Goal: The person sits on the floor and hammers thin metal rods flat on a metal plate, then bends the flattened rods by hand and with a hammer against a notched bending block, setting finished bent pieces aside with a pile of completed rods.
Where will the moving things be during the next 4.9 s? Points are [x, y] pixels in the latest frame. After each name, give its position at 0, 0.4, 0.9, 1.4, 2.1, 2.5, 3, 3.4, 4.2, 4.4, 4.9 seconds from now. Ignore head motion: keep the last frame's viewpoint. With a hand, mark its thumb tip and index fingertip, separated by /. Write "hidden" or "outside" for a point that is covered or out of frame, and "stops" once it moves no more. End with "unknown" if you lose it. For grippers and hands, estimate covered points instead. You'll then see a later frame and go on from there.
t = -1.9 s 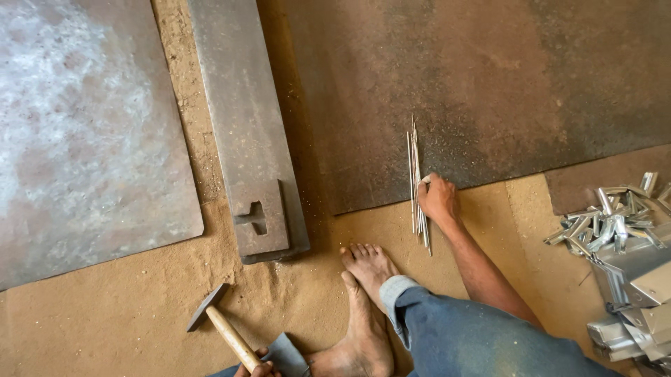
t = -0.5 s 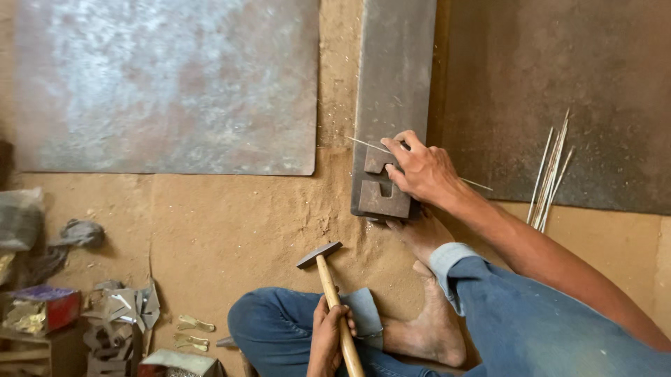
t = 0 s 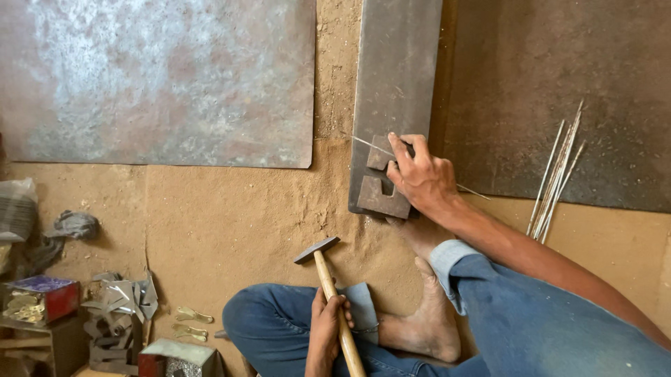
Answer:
wooden-handled hammer: [331, 295] [329, 299] [336, 256] [347, 223] [344, 219] [342, 235] [351, 229] [342, 214] [334, 249] [351, 240] [333, 246]
thin metal rod: [419, 167] [430, 111] [391, 108] [385, 109] [386, 99] [384, 99] [383, 105] [379, 98] [390, 97] [388, 100] [387, 113]
left hand: [341, 297]/[335, 284] [339, 308]/[336, 301] [345, 294]/[323, 264] [349, 266]/[328, 236] [349, 269]/[326, 242] [351, 270]/[330, 248] [349, 267]/[331, 241] [347, 263]/[325, 234] [343, 286]/[317, 262] [352, 268]/[329, 242] unknown
right hand: [391, 167]/[395, 139] [437, 100]/[425, 89] [388, 98]/[390, 88] [380, 98]/[381, 90] [378, 90]/[381, 83] [378, 93]/[380, 84] [372, 98]/[375, 92] [367, 104]/[368, 100] [379, 103]/[381, 96] [375, 108]/[377, 100] [371, 95]/[375, 97]

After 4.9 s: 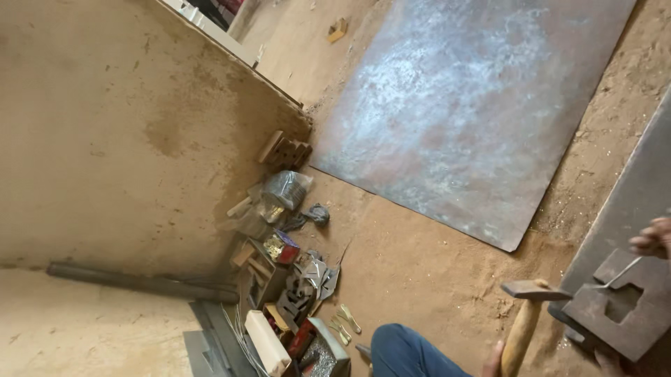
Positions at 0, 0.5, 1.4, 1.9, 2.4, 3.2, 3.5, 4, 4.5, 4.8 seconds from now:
wooden-handled hammer: [512, 350] [490, 350] [489, 362] [496, 360] [494, 358] [566, 333] [527, 359] [551, 325] [540, 373] [557, 346]
thin metal rod: [655, 246] outside outside outside outside [670, 235] [664, 240] [660, 238] stops
right hand: [636, 218]/[641, 223] outside outside outside outside [670, 221]/outside [667, 221]/outside [659, 220]/[667, 213] [653, 223]/[658, 219] [646, 224]/[648, 221]

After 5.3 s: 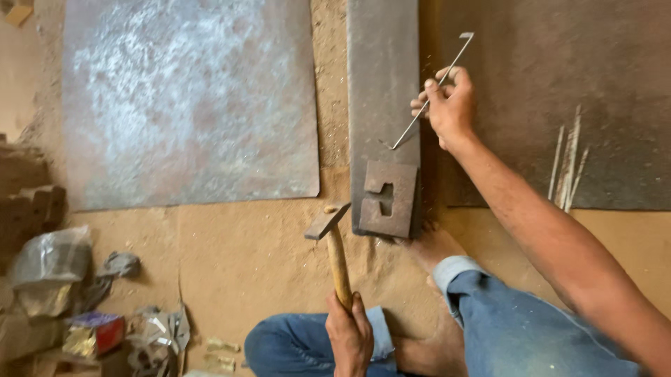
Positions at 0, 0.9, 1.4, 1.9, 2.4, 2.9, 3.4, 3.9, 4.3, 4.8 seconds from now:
wooden-handled hammer: [339, 267] [367, 279] [375, 261] [368, 262] [363, 319] [356, 333] stops
thin metal rod: [432, 92] [404, 170] [399, 168] [399, 165] [403, 181] [407, 203] [391, 208] [392, 270] [297, 311] [209, 348]
left hand: [355, 295]/[343, 286] [375, 314]/[361, 300] [379, 299]/[366, 286] [366, 304]/[359, 302] [369, 331]/[352, 320] [389, 280]/[402, 287] [372, 285]/[383, 293] [368, 267]/[386, 275] [224, 328]/[243, 324] [183, 357]/[184, 362]
right hand: [425, 82]/[433, 77] [399, 160]/[406, 153] [399, 158]/[408, 157] [398, 157]/[408, 155] [400, 171]/[407, 175] [390, 202]/[398, 204] [381, 221]/[378, 202] [386, 284]/[370, 279] [384, 236]/[386, 208] [395, 236]/[404, 219]

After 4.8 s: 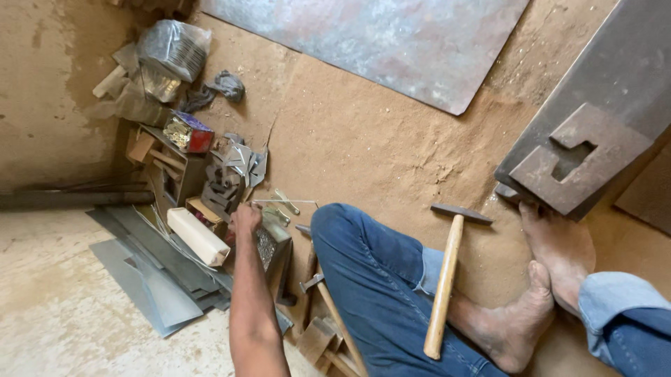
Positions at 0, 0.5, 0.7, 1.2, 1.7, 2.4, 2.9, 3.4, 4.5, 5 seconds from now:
wooden-handled hammer: [447, 274] [447, 274] [447, 274] [451, 273] [463, 220] [505, 213] [505, 193] [479, 202] [434, 214] [485, 216]
thin metal rod: hidden hidden hidden outside [622, 85] [619, 90] [613, 91] [635, 75] outside [639, 79]
left hand: [256, 196]/[255, 200] [260, 200]/[249, 190] [337, 222]/[332, 211] [450, 291]/[440, 250] [446, 263]/[438, 232] [476, 245]/[466, 210] [462, 240]/[454, 213] [462, 236]/[454, 209] [428, 248]/[418, 231] [463, 252]/[449, 227]
right hand: [524, 206]/[543, 195] [547, 219]/[558, 214] [615, 232]/[623, 232] outside [631, 69]/[648, 48] [623, 74]/[638, 63] [618, 73]/[636, 59] [616, 75]/[635, 60] outside [613, 86]/[630, 76]

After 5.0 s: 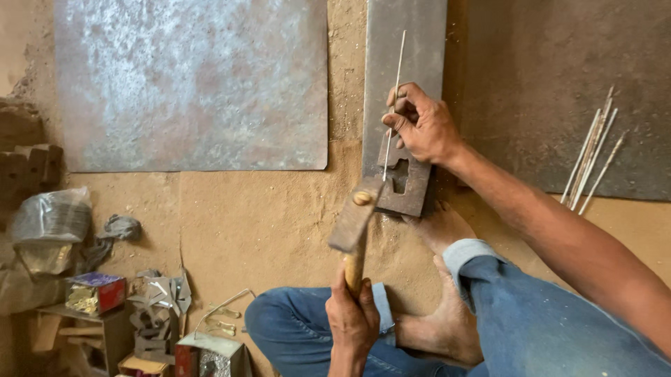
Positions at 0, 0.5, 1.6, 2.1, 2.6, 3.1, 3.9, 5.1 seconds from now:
wooden-handled hammer: [354, 246] [337, 250] [325, 50] [354, 242] [346, 276] [360, 222] [354, 229] [373, 255]
thin metal rod: [394, 108] [413, 61] [473, 91] [399, 119] [397, 122] [393, 118] [385, 123] [420, 147]
left hand: [365, 279]/[344, 265] [354, 280]/[336, 266] [363, 74]/[356, 68] [365, 283]/[355, 276] [364, 281]/[357, 282] [361, 277]/[352, 272] [365, 275]/[352, 268] [377, 297]/[367, 288]
right hand: [383, 118]/[389, 108] [409, 67]/[396, 67] [493, 56]/[518, 20] [400, 91]/[407, 74] [396, 92]/[403, 77] [387, 90]/[393, 72] [376, 97]/[378, 78] [413, 131]/[427, 117]

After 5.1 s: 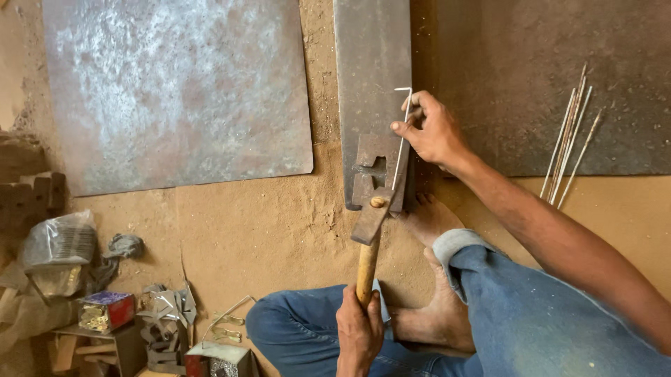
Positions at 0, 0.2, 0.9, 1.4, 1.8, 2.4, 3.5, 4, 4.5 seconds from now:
wooden-handled hammer: [368, 251] [375, 235] [331, 281] [360, 278] [364, 262] [349, 295] [352, 304] stops
thin metal rod: [402, 141] [402, 140] [402, 145] [404, 148] [401, 145] [407, 139] [374, 227] [217, 339] hidden
left hand: [373, 292]/[363, 284] [378, 286]/[369, 278] [358, 320]/[354, 311] [369, 318]/[361, 307] [374, 295]/[361, 286] [371, 331]/[366, 320] [370, 261]/[371, 255] [225, 332]/[214, 331] [347, 290]/[334, 277]
right hand: [394, 127]/[406, 112] [394, 127]/[406, 114] [399, 128]/[409, 115] [403, 122]/[410, 117] [399, 124]/[405, 120] [403, 124]/[409, 119] [389, 218]/[380, 211] [407, 196]/[406, 185] [565, 162]/[579, 162]

